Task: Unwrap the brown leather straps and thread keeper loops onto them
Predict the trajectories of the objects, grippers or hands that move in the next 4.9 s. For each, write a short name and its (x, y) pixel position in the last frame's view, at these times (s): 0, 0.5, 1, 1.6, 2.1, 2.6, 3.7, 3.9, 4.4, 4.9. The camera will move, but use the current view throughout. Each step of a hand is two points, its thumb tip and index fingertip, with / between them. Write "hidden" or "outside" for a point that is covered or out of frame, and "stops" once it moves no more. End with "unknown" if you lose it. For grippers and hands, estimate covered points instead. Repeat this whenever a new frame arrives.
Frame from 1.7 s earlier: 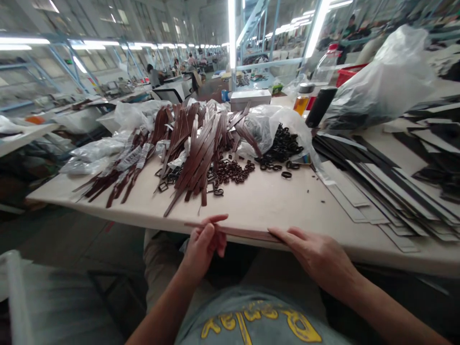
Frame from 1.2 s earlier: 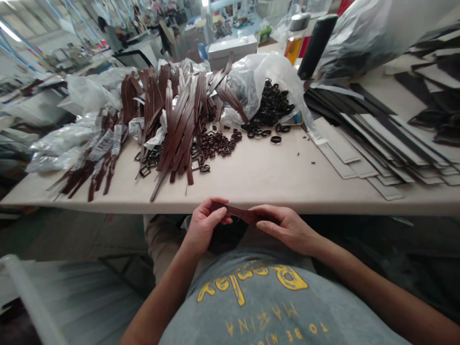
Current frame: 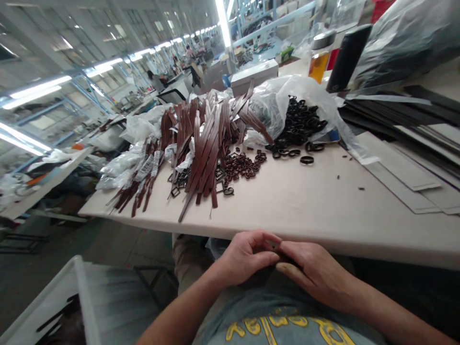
brown leather strap: (279, 252) (278, 254) (280, 234) (286, 227) (286, 226) (287, 219) (286, 233) (284, 231) (285, 233) (282, 235)
small brown keeper loop: hidden hidden hidden hidden (240, 177) (259, 196) (278, 229) stops
left hand: (280, 259)/(282, 244) (276, 261)/(282, 250) (256, 209)/(258, 208) (233, 179)/(235, 181) (238, 180)/(240, 177) (259, 198)/(258, 195) (278, 235)/(279, 224) (275, 235)/(281, 224) (273, 233)/(283, 225) (275, 233)/(275, 217)
right hand: (275, 262)/(281, 267) (277, 258)/(282, 268) (283, 239)/(289, 252) (288, 231)/(296, 246) (287, 230)/(294, 245) (289, 222)/(299, 240) (289, 238)/(303, 257) (287, 236)/(298, 251) (288, 240)/(295, 253) (285, 241)/(290, 249)

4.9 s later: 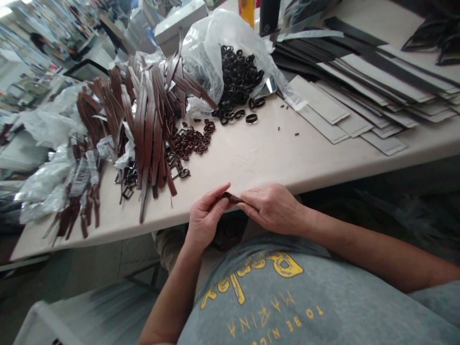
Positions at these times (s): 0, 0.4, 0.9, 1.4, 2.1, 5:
brown leather strap: (236, 199) (237, 199) (234, 205) (227, 208) (235, 215) hidden
small brown keeper loop: (230, 196) (231, 198) (232, 205) (233, 210) (220, 212) hidden
left hand: (229, 200)/(227, 185) (229, 201)/(227, 192) (232, 209)/(231, 199) (231, 215)/(230, 206) (224, 218)/(221, 209) (133, 167)/(124, 153)
right hand: (239, 204)/(247, 209) (238, 204)/(246, 208) (233, 211)/(235, 213) (232, 218)/(234, 216) (240, 225)/(246, 219) unknown

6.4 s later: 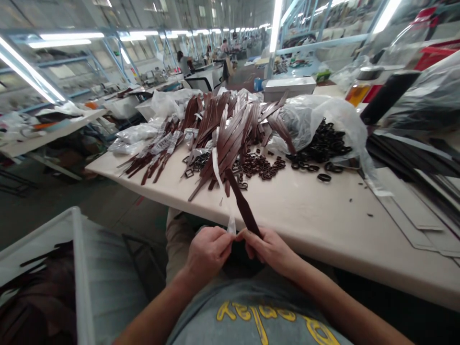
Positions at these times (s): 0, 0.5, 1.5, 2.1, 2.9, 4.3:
brown leather strap: (253, 226) (249, 221) (286, 256) (278, 243) (251, 253) (253, 250)
clear plastic sleeve: (226, 199) (244, 221) (249, 195) (259, 209) (235, 230) (244, 241)
left hand: (231, 240)/(235, 240) (236, 245)/(235, 244) (250, 198)/(251, 202) (277, 237)/(279, 240) (247, 244)/(252, 241) (250, 241)/(254, 238)
right hand: (241, 231)/(242, 249) (241, 232)/(243, 239) (285, 264)/(286, 278) (275, 247)/(277, 269) (259, 264)/(264, 280) (260, 258)/(267, 273)

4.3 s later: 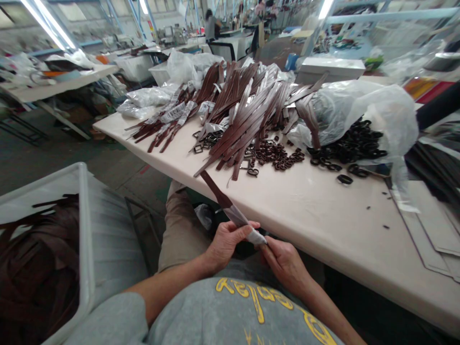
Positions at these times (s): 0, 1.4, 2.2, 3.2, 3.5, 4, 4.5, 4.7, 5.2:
brown leather strap: (253, 235) (261, 240) (281, 256) (260, 252) (262, 255) (289, 255) (323, 260) (318, 260) (311, 226)
clear plastic sleeve: (245, 225) (262, 244) (295, 269) hidden hidden hidden hidden hidden hidden
left hand: (253, 226)/(256, 224) (253, 219)/(251, 216) (233, 218)/(233, 213) (262, 255)/(261, 250) (259, 258)/(264, 257) (289, 258)/(289, 261) (277, 173)/(277, 174) (276, 167)/(277, 169) (293, 185)/(279, 185)
right hand: (258, 244)/(262, 259) (266, 246)/(267, 260) (290, 264)/(295, 281) (255, 259)/(258, 262) (260, 262)/(263, 266) (289, 261)/(284, 271) (326, 267)/(315, 276) (320, 263)/(311, 275) (314, 231)/(304, 238)

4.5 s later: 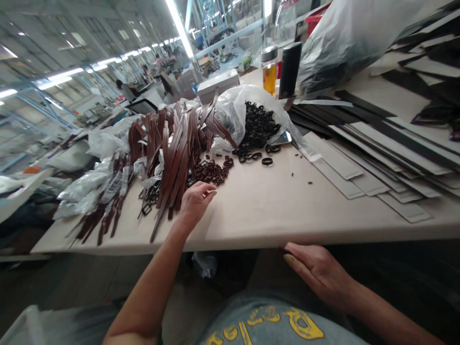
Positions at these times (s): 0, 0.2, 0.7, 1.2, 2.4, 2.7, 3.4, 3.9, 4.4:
brown leather strap: (284, 248) (280, 251) (255, 227) (236, 228) (232, 243) (236, 248) (232, 252) (234, 257) (205, 258)
small brown keeper loop: hidden hidden (221, 202) (231, 225) (238, 246) (219, 243) (233, 254) (196, 239) hidden
clear plastic sleeve: hidden hidden hidden hidden hidden hidden hidden (223, 251) (196, 254)
left hand: (214, 193)/(216, 192) (215, 184)/(217, 185) (220, 201)/(216, 205) (230, 229)/(229, 220) (234, 252)/(232, 240) (220, 247)/(217, 238) (228, 259)/(227, 249) (190, 246)/(198, 234) (166, 233)/(171, 234)
right hand: (285, 255)/(289, 268) (279, 256)/(285, 269) (256, 232)/(259, 240) (235, 232)/(242, 238) (236, 256)/(234, 252) (240, 262)/(246, 255) (235, 267)/(241, 267) (244, 269)/(254, 277) (217, 265)/(229, 274)

